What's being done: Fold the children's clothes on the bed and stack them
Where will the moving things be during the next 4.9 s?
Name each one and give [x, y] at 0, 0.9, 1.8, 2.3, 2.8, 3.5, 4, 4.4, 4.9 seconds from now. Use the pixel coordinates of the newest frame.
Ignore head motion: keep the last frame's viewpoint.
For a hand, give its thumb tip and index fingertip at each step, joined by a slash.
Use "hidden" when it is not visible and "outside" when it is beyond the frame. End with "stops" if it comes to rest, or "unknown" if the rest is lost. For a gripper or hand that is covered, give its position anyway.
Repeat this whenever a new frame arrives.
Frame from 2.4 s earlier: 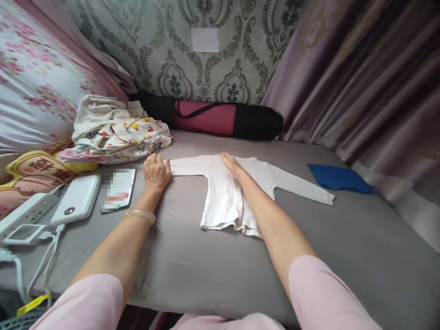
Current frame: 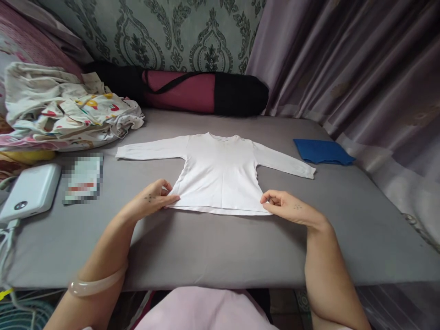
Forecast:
left hand: [182, 197]/[172, 193] [187, 163]/[184, 171] [190, 157]/[185, 163] unknown
right hand: [264, 207]/[262, 206] [255, 168]/[256, 176] [253, 169]/[253, 173] [256, 164]/[256, 170] [254, 162]/[254, 170] [259, 167]/[260, 168] [261, 166]/[262, 165] [230, 155]/[233, 147] [227, 187]/[225, 171]

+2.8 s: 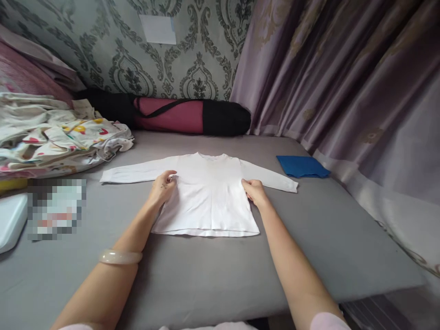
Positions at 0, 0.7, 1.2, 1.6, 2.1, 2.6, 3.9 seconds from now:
left hand: [175, 181]/[177, 173] [171, 184]/[176, 178] [166, 181]/[169, 179] [205, 180]/[202, 171] [194, 202]/[196, 186] [169, 225]/[177, 200] [199, 205]/[201, 200]
right hand: [241, 179]/[242, 187] [246, 184]/[248, 185] [248, 183]/[249, 182] [219, 174]/[221, 165] [216, 206]/[214, 189] [229, 253]/[216, 230] [212, 234]/[200, 238]

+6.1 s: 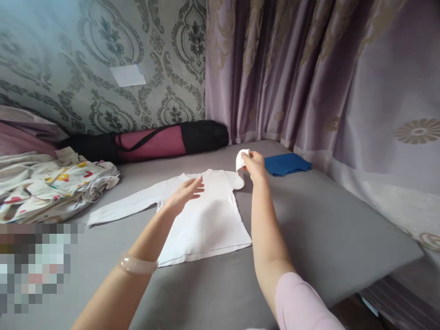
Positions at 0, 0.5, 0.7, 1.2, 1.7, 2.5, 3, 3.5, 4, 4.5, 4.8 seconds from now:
left hand: [202, 177]/[204, 183] [192, 152]/[202, 164] [192, 162]/[194, 171] [186, 181]/[184, 175] [186, 179]/[181, 170] [193, 187]/[184, 181] [191, 187]/[184, 179] [195, 189]/[190, 182] [169, 192]/[163, 184] [123, 202]/[116, 201] [103, 213]/[90, 219]
right hand: [242, 154]/[242, 154] [207, 160]/[206, 159] [204, 161]/[203, 163] [239, 153]/[234, 158] [219, 168]/[217, 167] [213, 182]/[218, 174] [219, 177]/[225, 169] unknown

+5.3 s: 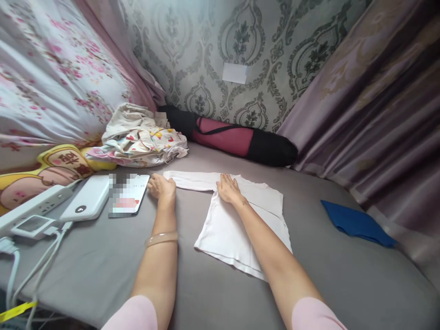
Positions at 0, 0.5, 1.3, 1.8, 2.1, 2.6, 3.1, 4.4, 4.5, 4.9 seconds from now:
left hand: [170, 178]/[157, 177] [169, 169]/[170, 168] [216, 155]/[217, 157] [260, 185]/[263, 187] [236, 189]/[237, 173] [223, 197]/[227, 179] [232, 192]/[234, 178] [228, 188]/[228, 181] stops
right hand: [218, 182]/[222, 175] [207, 182]/[213, 174] [246, 175]/[235, 178] [272, 185]/[254, 188] [258, 193]/[258, 190] unknown

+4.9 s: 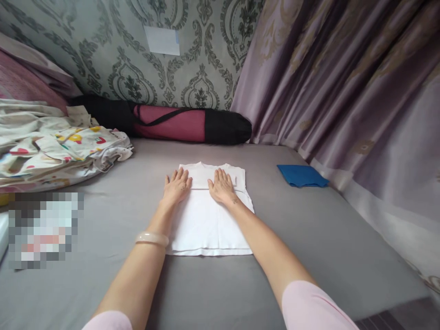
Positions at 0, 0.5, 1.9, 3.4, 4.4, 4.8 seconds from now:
left hand: [190, 179]/[187, 172] [187, 179]/[184, 172] [170, 175]/[175, 168] [184, 181]/[188, 175] [183, 181]/[177, 174] [172, 222]/[164, 210]
right hand: [209, 180]/[217, 170] [224, 181]/[229, 173] [178, 174]/[180, 165] [216, 170]/[224, 165] [252, 207]/[251, 198] [258, 237]/[251, 222]

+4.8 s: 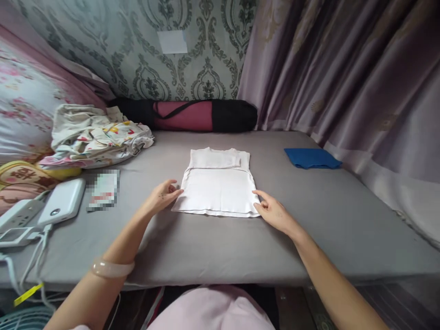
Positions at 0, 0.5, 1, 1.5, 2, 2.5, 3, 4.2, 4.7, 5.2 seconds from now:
white long-sleeved child's shirt: [218, 181] [220, 181] [219, 180] [219, 189] [219, 191] [222, 183] stops
left hand: [184, 189]/[179, 183] [185, 200]/[183, 191] [179, 201]/[183, 195] [163, 216]/[176, 214] [172, 193]/[175, 194] [189, 164]/[191, 167] [191, 166]/[191, 169] [215, 181]/[212, 171] [214, 181]/[206, 170] [213, 181]/[199, 171]
right hand: [255, 204]/[251, 194] [262, 216]/[251, 207] [259, 201]/[253, 201] [276, 223]/[262, 217] [272, 204]/[266, 202] [256, 168]/[255, 168] [253, 169]/[255, 172] [217, 180]/[217, 170] [219, 179]/[224, 169] [235, 180]/[241, 171]

